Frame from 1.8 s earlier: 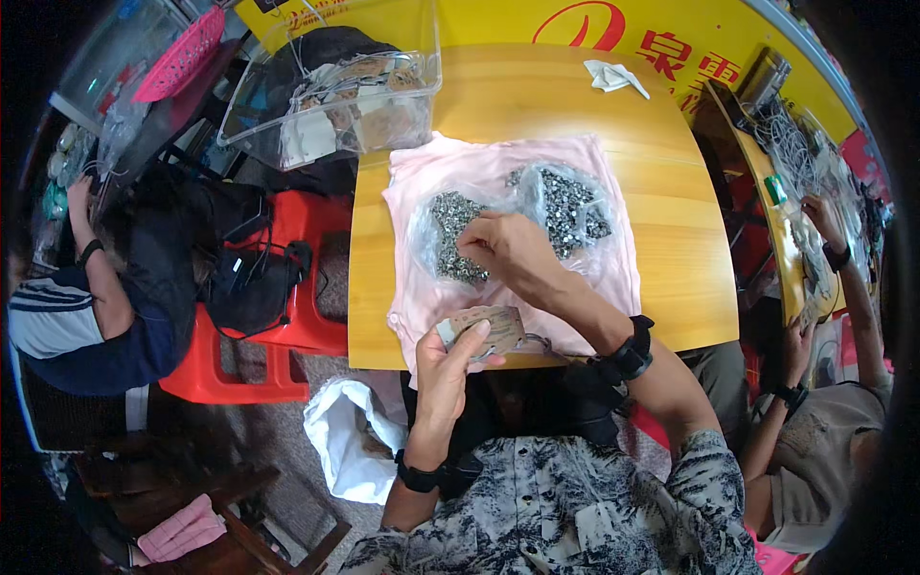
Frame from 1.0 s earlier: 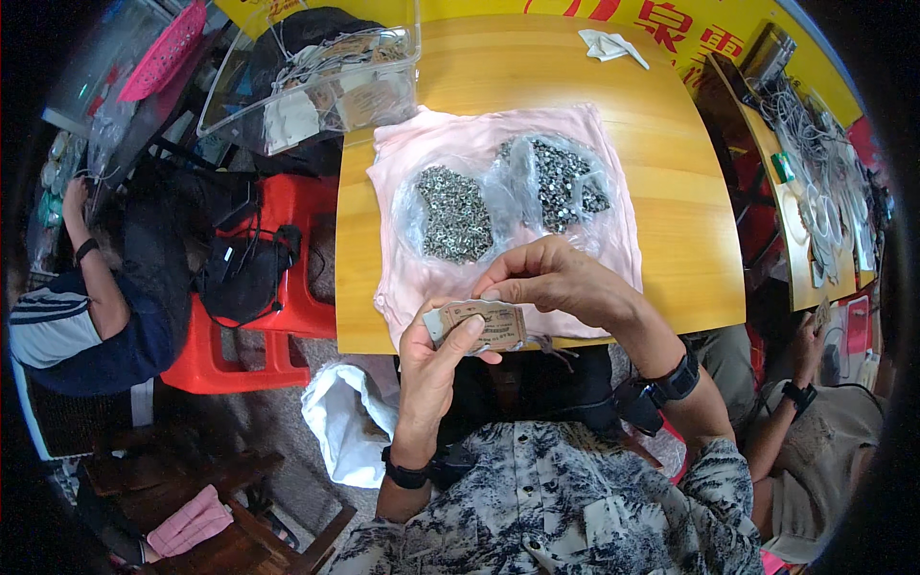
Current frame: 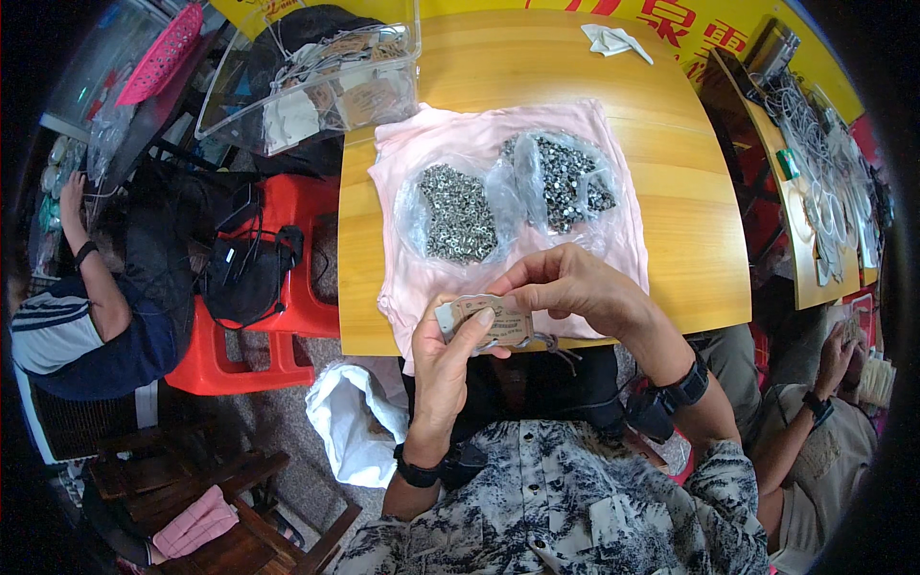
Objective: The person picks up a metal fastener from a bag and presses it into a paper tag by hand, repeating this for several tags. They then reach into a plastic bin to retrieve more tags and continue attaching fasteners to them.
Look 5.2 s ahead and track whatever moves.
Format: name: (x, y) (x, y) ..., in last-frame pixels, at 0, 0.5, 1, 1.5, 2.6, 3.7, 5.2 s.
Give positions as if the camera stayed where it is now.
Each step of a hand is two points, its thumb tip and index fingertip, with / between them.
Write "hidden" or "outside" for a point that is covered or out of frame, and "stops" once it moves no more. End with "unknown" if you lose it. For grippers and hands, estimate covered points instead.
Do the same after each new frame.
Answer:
brown paper tag bundle with grey strings: (486, 321) (489, 320) (482, 322) (484, 325) (495, 337) (497, 343) (510, 344)
left hand: (483, 311)/(479, 308) (489, 311)/(486, 305) (480, 314)/(482, 301) (483, 321)/(487, 306) (499, 333)/(501, 318) stops
right hand: (507, 302)/(491, 296) (511, 299)/(497, 305) (466, 238)/(465, 230) (469, 220)/(469, 217) (466, 214)/(470, 209) (466, 212)/(470, 210) (537, 273)/(544, 269)

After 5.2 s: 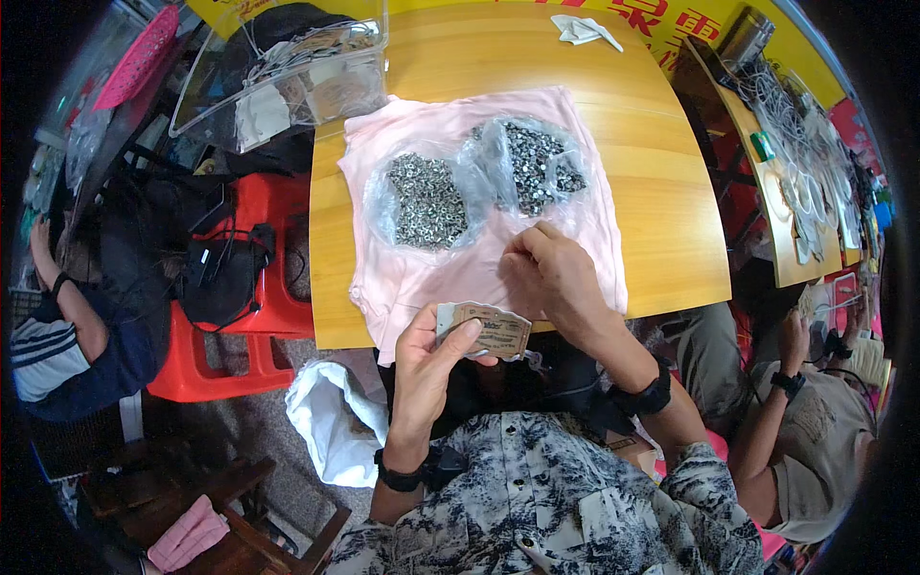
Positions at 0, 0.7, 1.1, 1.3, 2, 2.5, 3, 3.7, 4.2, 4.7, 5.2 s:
brown paper tag bundle with grey strings: (484, 329) (508, 331) (506, 331) (502, 329) (492, 309) (503, 283) stops
left hand: (469, 320)/(473, 309) (493, 317)/(503, 316) (488, 315)/(498, 315) (483, 314)/(491, 313) (471, 297)/(474, 286) (515, 320)/(525, 294) (516, 329)/(536, 290) (511, 328)/(537, 294) (518, 329)/(537, 292) stops
right hand: (509, 258)/(516, 253) (495, 295)/(491, 303) (501, 296)/(496, 305) (501, 299)/(490, 302) (538, 306)/(532, 307) (541, 279)/(548, 275) (570, 251)/(578, 249) (551, 217)/(555, 213) (547, 218)/(551, 212) (579, 272)/(578, 260) (570, 273)/(572, 264)

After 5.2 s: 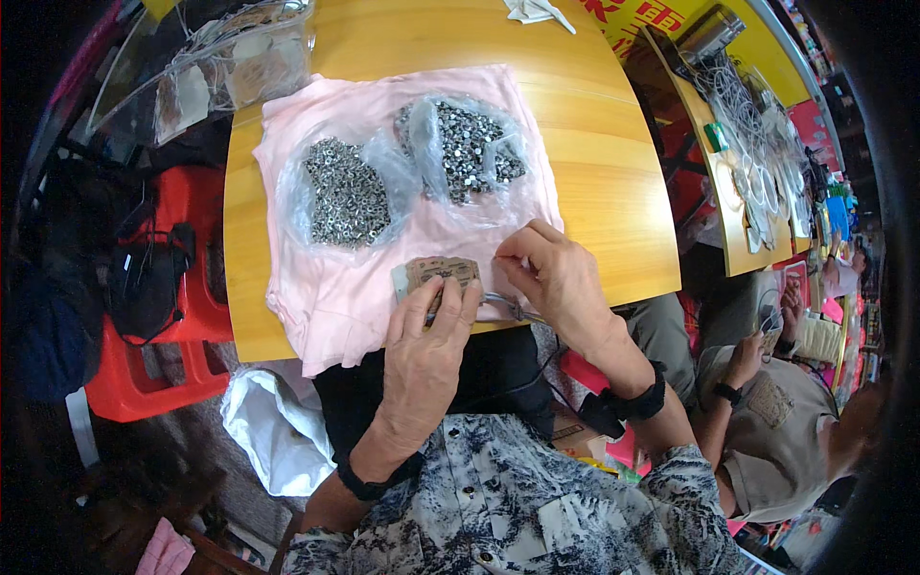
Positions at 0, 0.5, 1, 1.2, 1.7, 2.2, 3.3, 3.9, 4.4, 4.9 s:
small silver metal fastener: (496, 259) (476, 276) hidden hidden hidden hidden hidden hidden hidden hidden
right hand: (508, 267)/(510, 257) (487, 278)/(491, 268) (487, 276)/(495, 267) (486, 274)/(497, 260) (489, 277)/(499, 268) (473, 207)/(475, 196) (465, 267)/(468, 259) (463, 262)/(464, 256) stops

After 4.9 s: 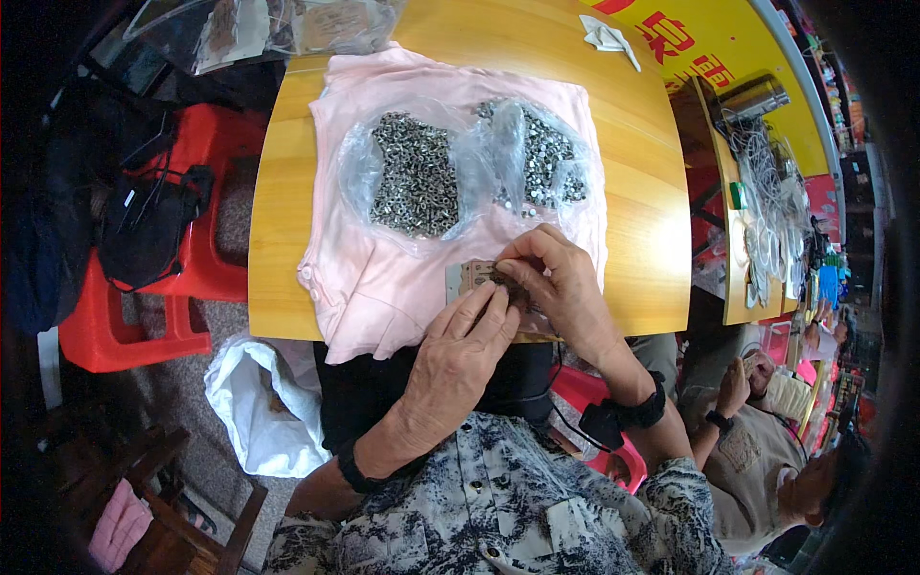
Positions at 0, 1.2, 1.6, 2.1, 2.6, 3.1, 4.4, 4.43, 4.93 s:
brown paper tag bundle with grey strings: (486, 283) (485, 281) (482, 282) (484, 283) (486, 286) (490, 286) (268, 355) (256, 364) hidden
left hand: (489, 343)/(515, 307) (480, 333)/(506, 297) (481, 338)/(504, 301) (480, 340)/(507, 305) (482, 345)/(508, 306) (484, 345)/(518, 304) (263, 371)/(260, 355) (250, 376)/(248, 363) (249, 363)/(241, 358)
right hand: (508, 267)/(512, 259) (543, 221)/(545, 213) (530, 214)/(532, 204) (492, 273)/(492, 265) (479, 268)/(481, 261) (475, 261)/(493, 261) (460, 370)/(459, 347) (458, 366)/(457, 344) (447, 285)/(460, 262)

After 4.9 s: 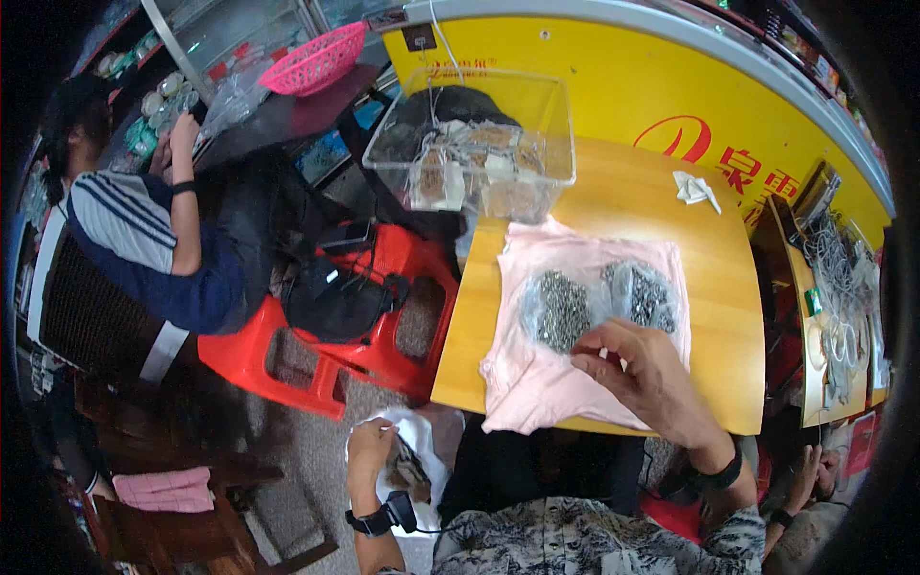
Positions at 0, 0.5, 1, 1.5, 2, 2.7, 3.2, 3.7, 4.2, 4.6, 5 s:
stack of paper tag bundles: hidden hidden (425, 178) (434, 178) (427, 170) (534, 27) (619, 213) (606, 224) stops
brown paper tag bundle with grey strings: hidden hidden hidden hidden hidden (545, 12) (618, 204) (607, 222) (607, 229) (686, 230) (629, 421)
left hand: (394, 429)/(386, 424) (491, 346)/(492, 330) (495, 345)/(498, 335) (498, 350)/(503, 336) (492, 351)/(498, 336) (487, 335)/(493, 329) (470, 334)/(476, 328) (467, 334)/(471, 327) (468, 329)/(472, 321) (471, 348)/(477, 334) (614, 438)/(614, 411)
right hand: (580, 366)/(588, 356) (474, 162)/(489, 164) (427, 173)/(438, 181) (430, 171)/(451, 176) (416, 168)/(433, 176) (540, 6)/outside (615, 200)/(618, 189) (599, 247)/(609, 194) (619, 232)/(619, 206) (708, 243)/(715, 235) (647, 437)/(651, 425)

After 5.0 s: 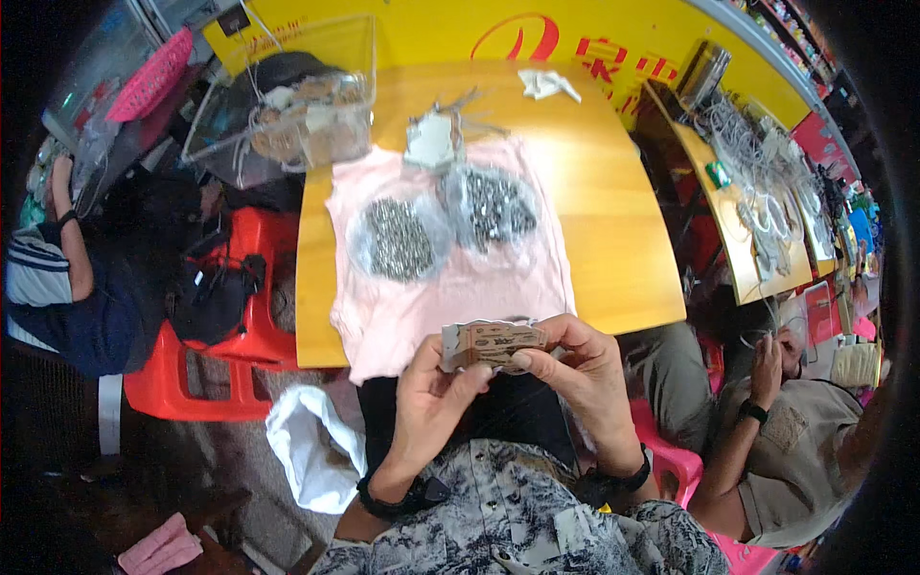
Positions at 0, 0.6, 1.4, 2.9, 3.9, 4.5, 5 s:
brown paper tag bundle with grey strings: (493, 344) (470, 368) (469, 362) (453, 356) stops
left hand: (480, 368)/(475, 336) (461, 373)/(459, 355) (460, 365)/(458, 348) (454, 358)/(457, 348) (464, 359)/(466, 345) stops
right hand: (520, 357)/(524, 343) (506, 367)/(505, 370) (494, 359)/(511, 371) (486, 361)/(482, 350) (488, 359)/(491, 361) stops

